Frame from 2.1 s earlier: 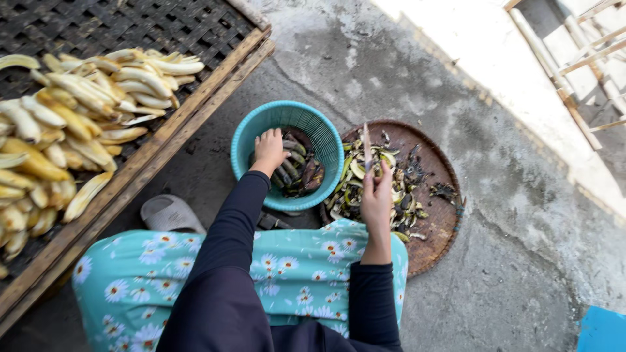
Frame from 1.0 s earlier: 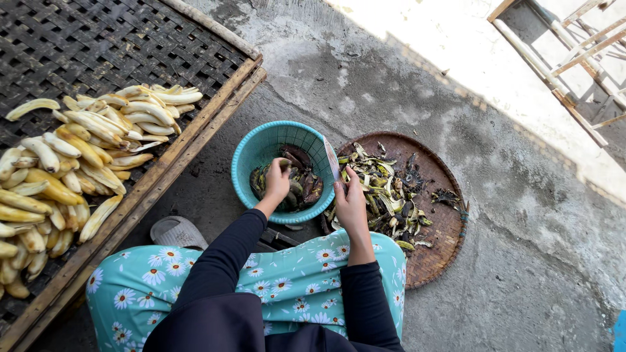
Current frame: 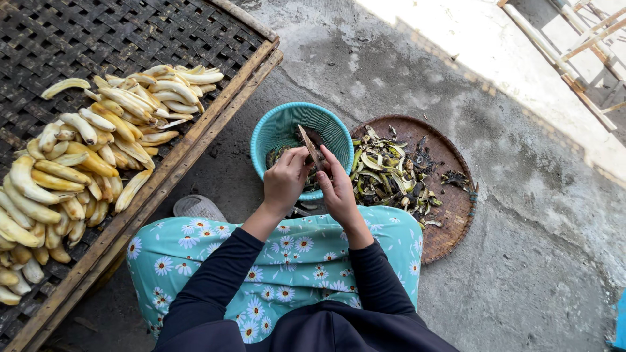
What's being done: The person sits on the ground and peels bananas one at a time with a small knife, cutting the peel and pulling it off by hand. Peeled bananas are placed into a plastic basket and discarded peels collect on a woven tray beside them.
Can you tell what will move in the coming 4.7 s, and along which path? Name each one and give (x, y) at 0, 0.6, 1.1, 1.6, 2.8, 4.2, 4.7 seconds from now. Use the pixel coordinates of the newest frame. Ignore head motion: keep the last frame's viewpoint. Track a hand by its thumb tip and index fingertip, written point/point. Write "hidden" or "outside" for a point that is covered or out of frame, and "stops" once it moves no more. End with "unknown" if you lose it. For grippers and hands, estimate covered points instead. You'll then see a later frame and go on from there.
small knife: (313, 153) (316, 151) (328, 163) (341, 169) (305, 167) (414, 178) (325, 165)
small banana: (306, 162) (304, 161) (312, 166) (317, 169) (285, 139) (297, 145) (306, 155)
left hand: (310, 162)/(308, 149) (307, 164)/(310, 149) (311, 167)/(318, 153) (320, 173)/(326, 165) (282, 137)/(284, 124) (301, 150)/(300, 129) (314, 160)/(313, 152)
right hand: (319, 173)/(324, 146) (319, 170)/(319, 154) (334, 164)/(322, 160) (353, 158)/(333, 165) (313, 183)/(322, 146) (421, 157)/(442, 153) (317, 170)/(317, 160)

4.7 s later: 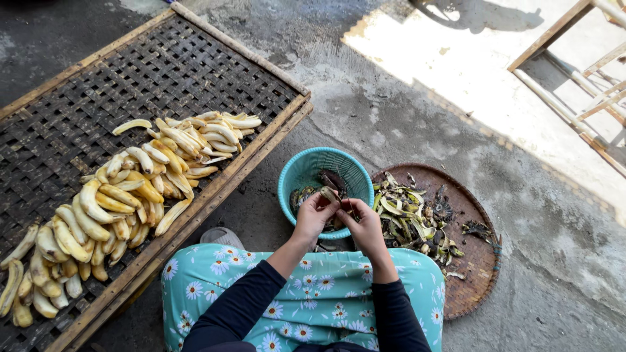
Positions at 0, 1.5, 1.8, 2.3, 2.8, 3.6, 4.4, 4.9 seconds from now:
small knife: (347, 208) (369, 200) (364, 197) (363, 201) (372, 202) (368, 205) (440, 143) (434, 146)
small banana: (331, 198) (343, 208) (338, 205) (339, 202) (344, 201) (339, 206) (323, 193) (323, 192)
left hand: (337, 203)/(337, 195) (340, 202)/(347, 202) (336, 199)/(339, 195) (337, 201)/(342, 197) (332, 195)/(340, 196) (340, 216)/(337, 201) (321, 187)/(321, 190) (323, 187)/(322, 191)
right hand: (339, 212)/(340, 203) (359, 203)/(355, 201) (353, 204)/(351, 201) (353, 203)/(352, 199) (361, 201)/(360, 197) (357, 206)/(354, 204) (424, 126)/(505, 150) (415, 138)/(500, 147)

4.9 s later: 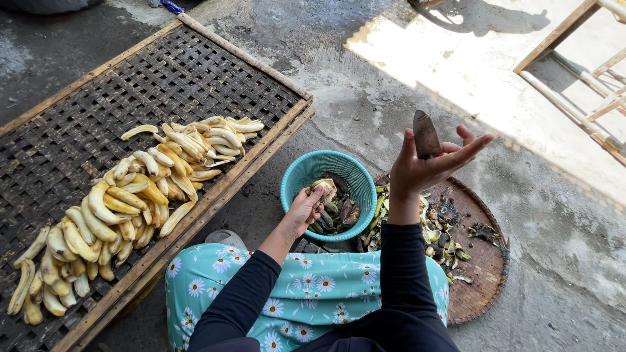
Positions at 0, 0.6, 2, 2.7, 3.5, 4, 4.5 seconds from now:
small knife: (426, 140) (355, 208) (445, 229) (350, 210) (349, 203) (352, 200) (354, 199)
small banana: (322, 192) (328, 196) (324, 210) (332, 213) (333, 210) (332, 208) (331, 201)
left hand: (321, 186)/(321, 190) (326, 191)/(327, 192) (331, 199)/(336, 196) (336, 204)/(335, 206) (338, 203)/(336, 206) (332, 199)/(336, 203) (335, 199)/(337, 198)
right hand: (407, 132)/(492, 139) (336, 211)/(338, 201) (445, 209)/(449, 210) (339, 210)/(336, 208) (340, 208)/(339, 204) (340, 205)/(337, 202) (340, 202)/(340, 197)

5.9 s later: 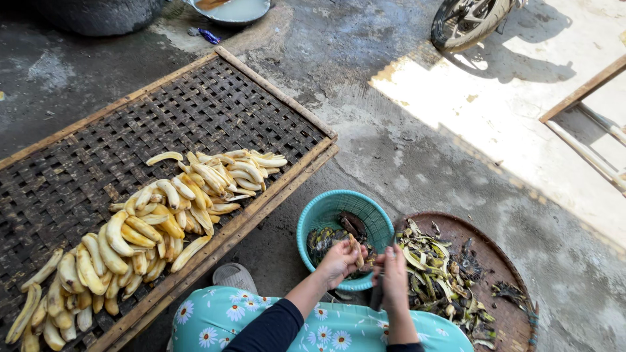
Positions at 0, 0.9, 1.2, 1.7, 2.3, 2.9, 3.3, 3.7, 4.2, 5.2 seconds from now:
small knife: (384, 269) (356, 244) (353, 241) (360, 258) (365, 263) (424, 261) (427, 256) (420, 254) (402, 258) (381, 243)
small banana: (356, 250) (346, 227) (347, 229) (344, 235) (268, 200) (235, 209) stops
small banana: hidden hidden hidden hidden hidden hidden hidden (362, 269) (356, 236) (369, 249)
left hand: (357, 251)/(358, 244) (350, 235)/(352, 221) (353, 239)/(354, 222) (344, 230)/(352, 221) (274, 213)/(274, 206) (336, 234)/(339, 230) (355, 232)/(351, 233) (358, 260)/(358, 253) (366, 234)/(360, 233) (366, 255)/(372, 241)
right hand: (390, 252)/(389, 244) (363, 255)/(360, 233) (357, 253)/(358, 233) (368, 251)/(367, 230) (373, 253)/(367, 234) (438, 255)/(415, 254) (443, 250)/(421, 249) (434, 248)/(423, 244) (412, 248)/(406, 238) (388, 254)/(377, 253)

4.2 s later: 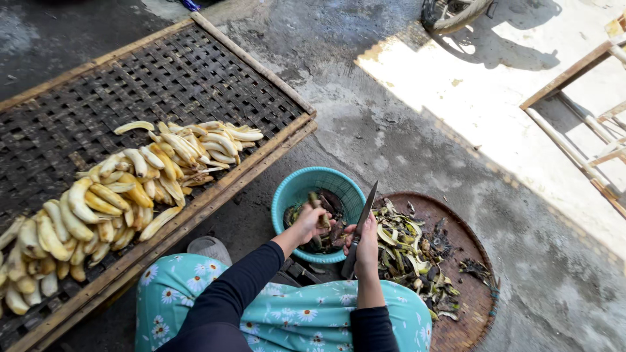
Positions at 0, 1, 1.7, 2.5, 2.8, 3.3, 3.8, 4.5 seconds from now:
small knife: (359, 230) (336, 214) (385, 243) (340, 224) (343, 228) (433, 232) (351, 220) (344, 227)
small banana: (319, 209) (323, 218) (276, 181) (314, 213) (316, 215) (333, 239) (328, 224) (322, 222)
left hand: (328, 207)/(323, 206) (320, 224)/(326, 211) (276, 183)/(265, 167) (319, 215)/(318, 210) (322, 221)/(323, 214) (331, 241)/(343, 238) (326, 224)/(329, 220) (326, 225)/(332, 233)
right hand: (369, 220)/(365, 211) (342, 224)/(333, 224) (404, 239)/(387, 233) (322, 234)/(330, 219) (331, 230)/(331, 227) (419, 234)/(427, 232) (337, 226)/(334, 221) (336, 224)/(335, 222)

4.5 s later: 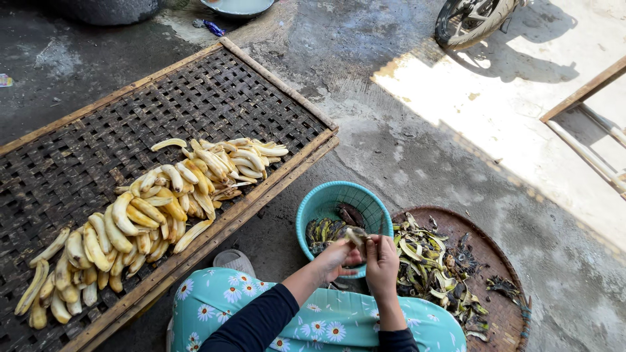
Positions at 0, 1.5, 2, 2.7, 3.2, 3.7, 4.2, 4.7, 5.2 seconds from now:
small knife: (378, 244) (321, 247) (322, 238) (319, 238) (330, 240) (335, 228) (362, 224) (393, 250) (395, 259)
small banana: (354, 239) (311, 232) (307, 219) (313, 225) (326, 228) (334, 234) (334, 229) (318, 220) (318, 218)
left hand: (356, 242)/(362, 249) (297, 209)/(308, 207) (289, 191)/(300, 185) (298, 195)/(308, 195) (316, 202)/(324, 204) (325, 210)/(336, 209) (344, 224)/(346, 220) (318, 213)/(320, 208) (318, 212)/(322, 208)
right hand: (370, 241)/(368, 239) (325, 259)/(322, 235) (332, 249)/(326, 226) (327, 251)/(324, 228) (332, 245)/(332, 221) (339, 240)/(339, 217) (363, 238)/(375, 215) (405, 241)/(398, 234) (406, 249)/(390, 242)

